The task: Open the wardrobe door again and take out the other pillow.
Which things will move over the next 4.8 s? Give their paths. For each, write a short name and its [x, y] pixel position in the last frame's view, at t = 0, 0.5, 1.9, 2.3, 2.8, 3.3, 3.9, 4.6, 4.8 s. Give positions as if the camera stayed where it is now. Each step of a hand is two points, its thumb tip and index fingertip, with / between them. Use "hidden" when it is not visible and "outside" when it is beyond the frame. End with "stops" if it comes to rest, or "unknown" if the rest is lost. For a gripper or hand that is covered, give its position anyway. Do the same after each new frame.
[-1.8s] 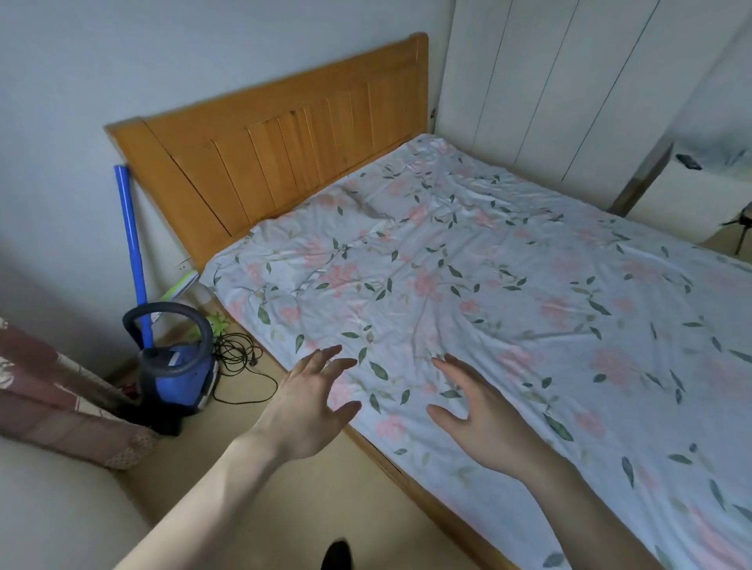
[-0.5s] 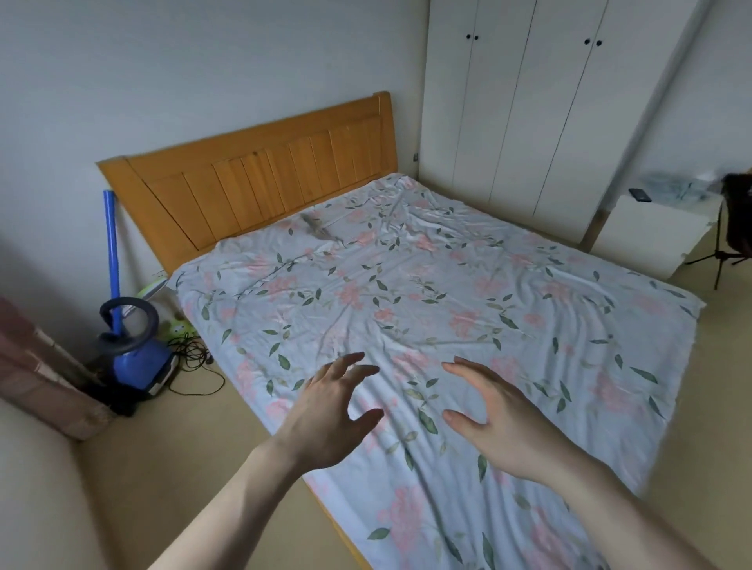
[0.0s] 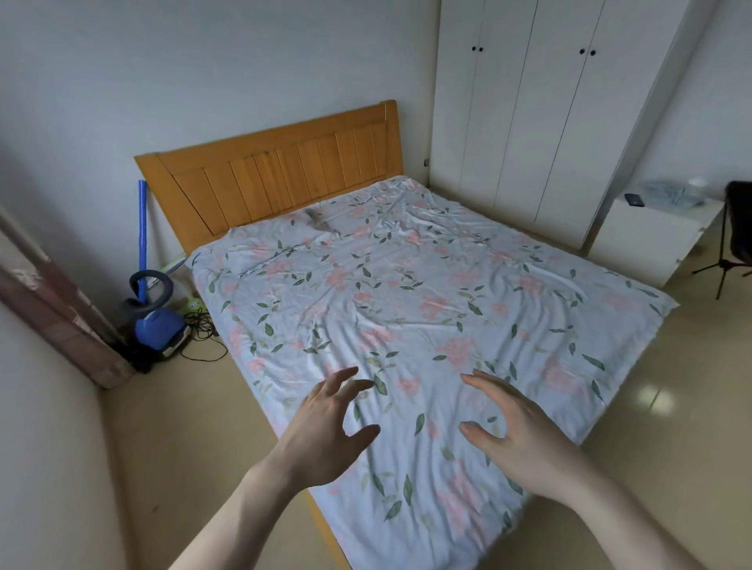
left hand: [379, 422]/[373, 377] [436, 361]/[423, 322] [686, 198]/[665, 181] [711, 157]/[697, 143] [736, 129]/[723, 117] [713, 114]/[701, 103] [637, 92]/[627, 83] [564, 74]/[555, 67] [547, 74]/[538, 67]
right hand: [461, 419]/[461, 369] [527, 342]/[517, 301] outside/[743, 157] outside outside [746, 94]/[733, 85] [660, 79]/[652, 71] [575, 68]/[567, 61] [554, 66]/[546, 60]

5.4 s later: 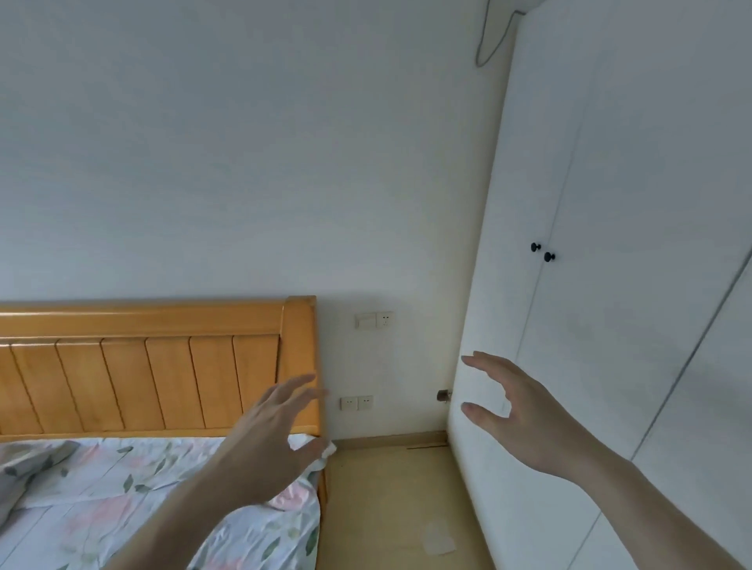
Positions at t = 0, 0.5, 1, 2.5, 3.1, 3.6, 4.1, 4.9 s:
white wardrobe door with black knob: [623, 276] [623, 276] [623, 276] [527, 236] [487, 242] [464, 201] stops
white wardrobe door with black knob: [513, 247] [513, 247] [513, 247] [513, 247] [513, 247] [513, 247] [529, 227] [470, 240]
left hand: [332, 436]/[332, 383] [395, 310]/[398, 281] [435, 267]/[441, 246] [460, 273]/[479, 259] [482, 287]/[505, 275] [497, 265]/[517, 241] [517, 264]/[532, 249] [427, 241]/[422, 235]
right hand: [466, 402]/[463, 354] [488, 291]/[495, 264] [524, 270]/[547, 249] [446, 268]/[452, 278] [469, 276]/[477, 238] [494, 262]/[519, 236] [487, 275]/[507, 261] [446, 293]/[459, 286]

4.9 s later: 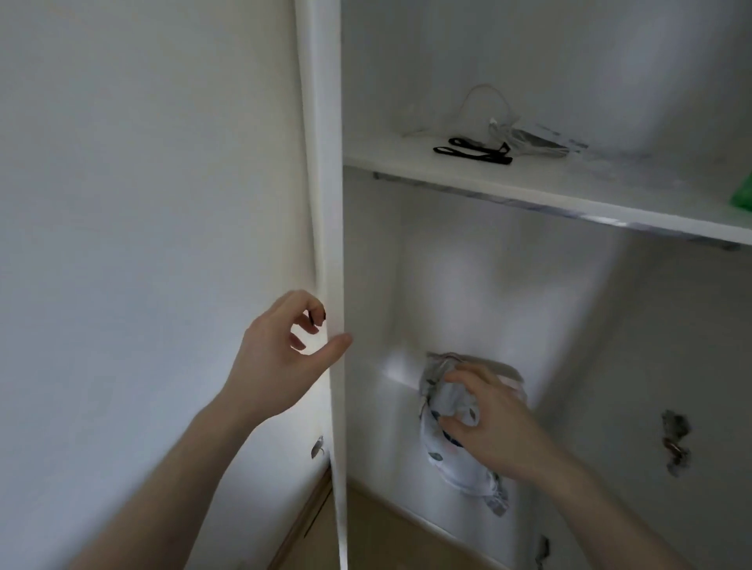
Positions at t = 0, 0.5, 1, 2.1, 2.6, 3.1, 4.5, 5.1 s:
floral pillow: [461, 437] [461, 437] [461, 437] [461, 437] [461, 437] [469, 410] [402, 475] outside
white wardrobe door with black knob: [327, 259] [255, 272] [234, 266] [254, 305] stops
left hand: [346, 337]/[322, 329] [214, 344]/[193, 321] [212, 360]/[137, 306] [397, 385]/[395, 369] [413, 404]/[409, 393] [413, 423]/[411, 414] [383, 466]/[365, 397] [384, 529]/[393, 510]
right hand: [439, 419]/[439, 384] [377, 420]/[373, 382] [361, 408]/[355, 373] [462, 387]/[463, 368] [481, 400]/[487, 380] [487, 403]/[506, 384] [451, 438]/[456, 440] [453, 555]/[434, 443]

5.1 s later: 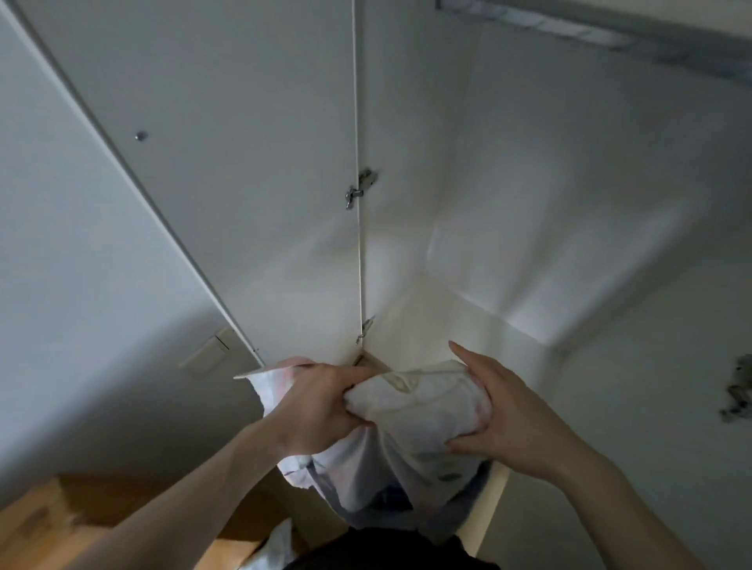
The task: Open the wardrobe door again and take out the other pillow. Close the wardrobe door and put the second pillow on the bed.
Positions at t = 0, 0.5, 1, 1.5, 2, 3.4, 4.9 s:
floral pillow: [382, 441] [318, 454] [352, 440] [386, 446] [422, 434] [448, 521] outside
white wardrobe door with black knob: [247, 165] [247, 165] [229, 106] [403, 108] [454, 97] outside outside
left hand: [378, 414]/[388, 400] [248, 314]/[210, 273] [190, 233]/[175, 223] [427, 255]/[416, 249] [488, 237]/[507, 203] [441, 479]/[418, 460] outside
right hand: [443, 454]/[447, 345] [398, 420]/[375, 404] [434, 408]/[404, 377] [479, 434]/[457, 390] [523, 428]/[510, 383] [544, 507]/[525, 448] unknown

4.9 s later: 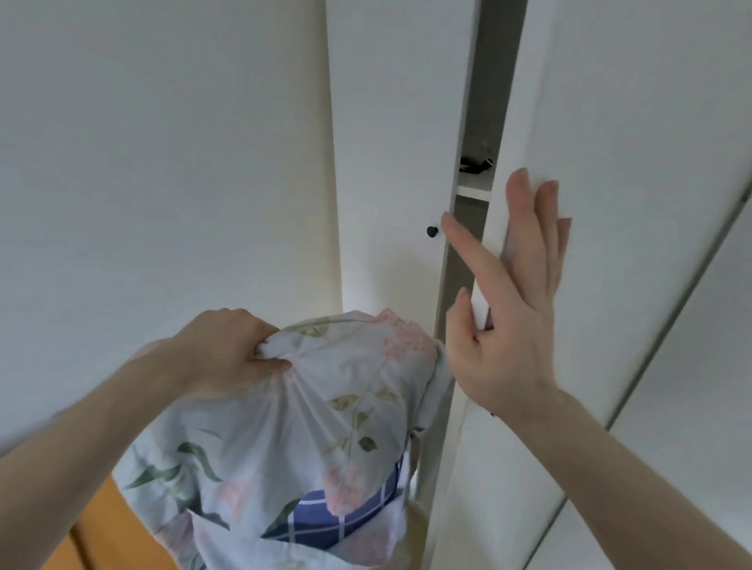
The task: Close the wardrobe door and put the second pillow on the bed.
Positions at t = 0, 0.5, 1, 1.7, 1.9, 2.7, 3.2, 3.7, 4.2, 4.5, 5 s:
floral pillow: [294, 441] [254, 370] [275, 331] [320, 321] [329, 326] [322, 424] outside outside outside outside outside
white wardrobe door with black knob: [599, 247] [517, 229] [517, 231] [512, 218] [512, 216] [512, 216] hidden hidden hidden hidden hidden
left hand: [292, 359]/[263, 361] [260, 308]/[238, 307] [282, 288]/[260, 287] [322, 282]/[300, 284] [329, 285]/[308, 288] [299, 377]/[279, 392] outside unknown
right hand: [479, 289]/[449, 221] [420, 243]/[397, 182] [423, 257]/[426, 211] [439, 250]/[439, 207] [438, 254]/[437, 214] [342, 362]/[329, 349] [196, 508]/[159, 543] outside outside outside outside

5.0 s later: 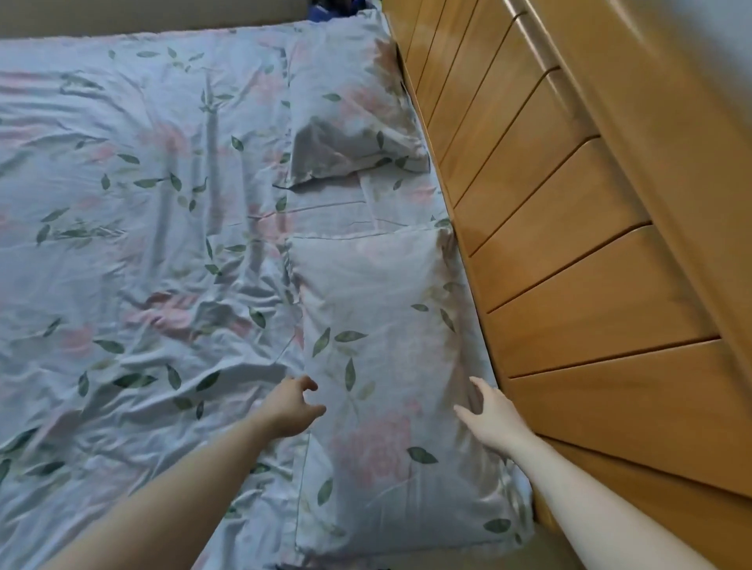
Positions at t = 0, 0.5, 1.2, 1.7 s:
floral pillow: [388, 388] [387, 384] [400, 313] [395, 311]
left hand: [327, 405]/[316, 386] [366, 406]/[334, 378] [364, 350]/[344, 315] [366, 423]/[372, 378]
right hand: [453, 403]/[469, 375] [426, 384]/[458, 368] [438, 325]/[460, 298] [437, 412]/[453, 373]

